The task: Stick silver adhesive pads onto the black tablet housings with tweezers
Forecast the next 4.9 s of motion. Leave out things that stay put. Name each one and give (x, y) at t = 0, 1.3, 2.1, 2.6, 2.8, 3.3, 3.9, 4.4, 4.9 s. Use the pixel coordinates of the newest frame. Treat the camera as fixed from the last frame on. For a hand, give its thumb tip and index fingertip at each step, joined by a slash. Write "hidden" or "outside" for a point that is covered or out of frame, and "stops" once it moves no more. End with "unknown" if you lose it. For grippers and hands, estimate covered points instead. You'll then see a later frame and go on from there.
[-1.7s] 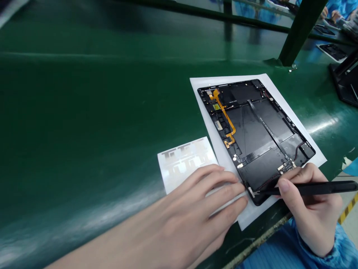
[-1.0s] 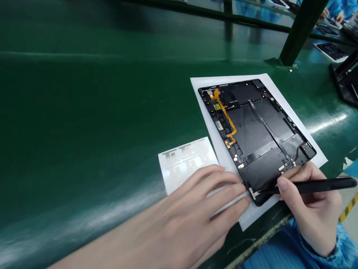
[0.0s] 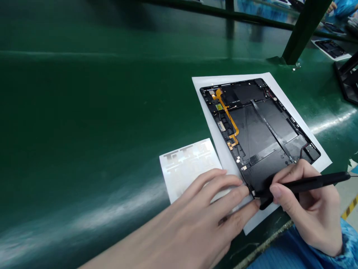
black tweezers: (306, 184) (306, 185) (308, 192) (302, 179) (300, 180) (305, 176) (307, 171) (325, 162) (301, 161)
black tablet housing on white sheet: (259, 137) (259, 137) (259, 137) (259, 137) (259, 137) (259, 137) (259, 137) (259, 137) (245, 138)
left hand: (228, 212)/(261, 209) (215, 203)/(252, 194) (228, 207)/(253, 196) (202, 204)/(251, 202) (205, 205)/(251, 204) (211, 203)/(255, 200) (214, 207)/(259, 199) (221, 206)/(258, 202) (222, 67)/(211, 73)
right hand: (268, 185)/(278, 198) (273, 181)/(284, 203) (272, 191)/(279, 203) (272, 190)/(276, 191) (268, 192)/(275, 194) (275, 182)/(280, 188) (280, 175)/(284, 181) (297, 161)/(296, 168) (286, 158)/(282, 166)

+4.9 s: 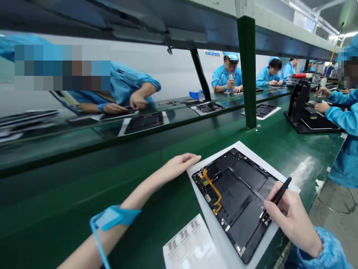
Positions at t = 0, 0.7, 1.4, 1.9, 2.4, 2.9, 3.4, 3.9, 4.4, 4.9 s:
black tweezers: (277, 197) (291, 195) (285, 197) (257, 188) (225, 148) (224, 148) hidden hidden hidden hidden
black tablet housing on white sheet: (237, 197) (218, 166) (150, 147) (102, 163) stops
black tablet housing on white sheet: (263, 111) (263, 111) (263, 111) (263, 111) (263, 111) (263, 111) (263, 111) (235, 118) (231, 119) (228, 121)
left hand: (206, 154)/(202, 158) (175, 136)/(175, 137) (150, 162)/(146, 156) (191, 249)/(205, 223) (186, 233)/(205, 218) (185, 232)/(205, 218) (182, 237)/(205, 217) (182, 238)/(205, 219) (180, 240)/(204, 220) (182, 232)/(205, 220)
right hand: (262, 201)/(265, 209) (277, 196)/(278, 205) (270, 198)/(275, 208) (241, 187)/(257, 191) (215, 147)/(221, 152) (215, 147)/(221, 153) (222, 128)/(225, 123) (229, 126)/(232, 121) (224, 129)/(227, 125) (218, 134)/(219, 129)

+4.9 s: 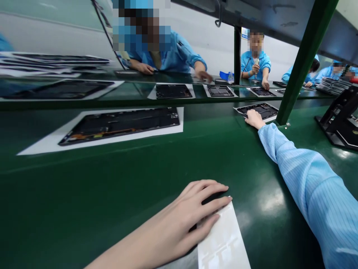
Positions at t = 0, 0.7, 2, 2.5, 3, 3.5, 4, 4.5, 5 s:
black tweezers: hidden (278, 162) (237, 195) (236, 194) (269, 203) (339, 254) outside (337, 268) (334, 259)
black tablet housing on white sheet: (259, 111) (251, 152) (275, 188) stops
left hand: (212, 210)/(232, 205) (212, 229)/(229, 215) (241, 256)/(235, 196) (242, 257)/(236, 195) (236, 259)/(234, 195) outside outside outside outside/(282, 268)
right hand: (244, 122)/(245, 117) (283, 165)/(277, 165) (215, 206)/(230, 209) (222, 207)/(233, 214) (244, 234)/(261, 225) (298, 240)/(313, 265) (295, 248)/outside (296, 249)/outside (295, 251)/(306, 264)

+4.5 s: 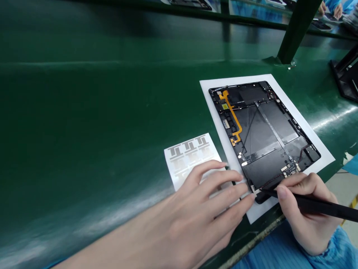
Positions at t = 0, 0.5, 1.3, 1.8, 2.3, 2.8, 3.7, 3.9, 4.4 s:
black tweezers: (312, 204) (312, 198) (307, 187) (304, 183) (308, 191) (305, 192) (299, 177) (298, 179) (303, 174)
left hand: (243, 218)/(252, 208) (231, 203)/(257, 200) (222, 202)/(258, 197) (220, 194)/(254, 192) (220, 194)/(255, 192) (222, 192)/(254, 190) (219, 203)/(249, 201) (218, 204)/(248, 202) (222, 202)/(253, 199)
right hand: (274, 187)/(284, 206) (273, 188)/(282, 199) (265, 184)/(274, 197) (267, 178)/(279, 198) (265, 189)/(273, 202) (266, 191)/(271, 201) (266, 189)/(270, 190) (263, 189)/(269, 190) (271, 181)/(274, 185)

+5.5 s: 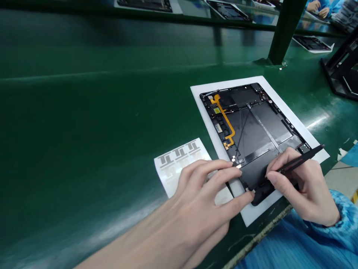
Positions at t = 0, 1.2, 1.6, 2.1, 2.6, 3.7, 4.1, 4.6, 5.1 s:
black tweezers: (292, 164) (317, 153) (302, 153) (316, 153) (307, 152) (261, 111) (228, 91) (214, 104) (207, 98)
black tablet housing on white sheet: (256, 137) (256, 137) (252, 141) (249, 113) (132, 32) outside outside stops
left hand: (215, 201)/(252, 200) (212, 90)/(211, 66) (214, 91)/(194, 93) (176, 37)/(169, 39) (53, 17)/(35, 6) (110, 52)/(97, 41) (130, 74)/(123, 68) (137, 74)/(129, 75) (186, 100)/(192, 97)
right hand: (267, 175)/(269, 181) (293, 154)/(294, 163) (287, 153)/(281, 161) (303, 150)/(293, 159) (293, 151)/(287, 160) (248, 110)/(255, 121) (213, 90)/(220, 99) (212, 112)/(220, 111) (209, 108)/(222, 109)

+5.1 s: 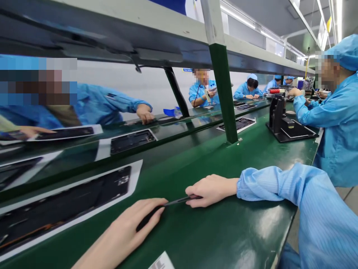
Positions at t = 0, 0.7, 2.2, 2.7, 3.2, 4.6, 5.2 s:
black tweezers: (182, 200) (184, 206) (187, 199) (186, 182) hidden hidden (239, 196)
black tablet housing on white sheet: (239, 124) (239, 124) (239, 124) (239, 124) (239, 124) (191, 144) (198, 196)
left hand: (162, 214)/(168, 207) (166, 217)/(177, 209) (176, 215)/(174, 209) (169, 218)/(177, 212) (170, 219)/(181, 210) (169, 221)/(181, 211) outside
right hand: (185, 208)/(197, 202) (188, 210)/(195, 202) (191, 207)/(195, 200) (190, 192)/(193, 184) (197, 159)/(198, 153) (184, 159)/(187, 152) (245, 190)/(236, 198)

